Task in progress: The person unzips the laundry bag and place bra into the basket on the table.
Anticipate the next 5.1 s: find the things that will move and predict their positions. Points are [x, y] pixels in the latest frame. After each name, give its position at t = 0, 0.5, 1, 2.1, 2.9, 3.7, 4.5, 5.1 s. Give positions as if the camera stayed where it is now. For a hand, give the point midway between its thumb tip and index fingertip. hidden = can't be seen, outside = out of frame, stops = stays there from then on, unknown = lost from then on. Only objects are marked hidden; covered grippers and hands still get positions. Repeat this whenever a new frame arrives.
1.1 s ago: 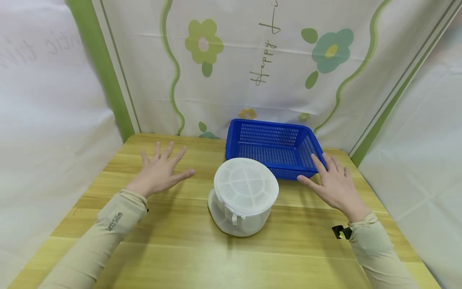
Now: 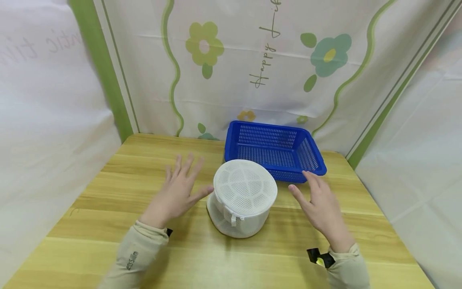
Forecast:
left hand: [207, 174] [227, 189] [235, 202] [238, 203] [240, 210] [244, 213] stops
right hand: [299, 181] [285, 191] [270, 207] [244, 225] [246, 223] [248, 224] stops

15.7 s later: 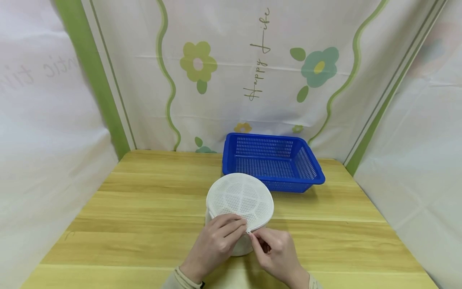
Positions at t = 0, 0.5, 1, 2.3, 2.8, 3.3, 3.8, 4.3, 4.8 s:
right hand: [251, 241] [255, 239] [255, 237] [257, 245] [258, 245] [255, 249] [258, 250] [262, 249] [264, 248]

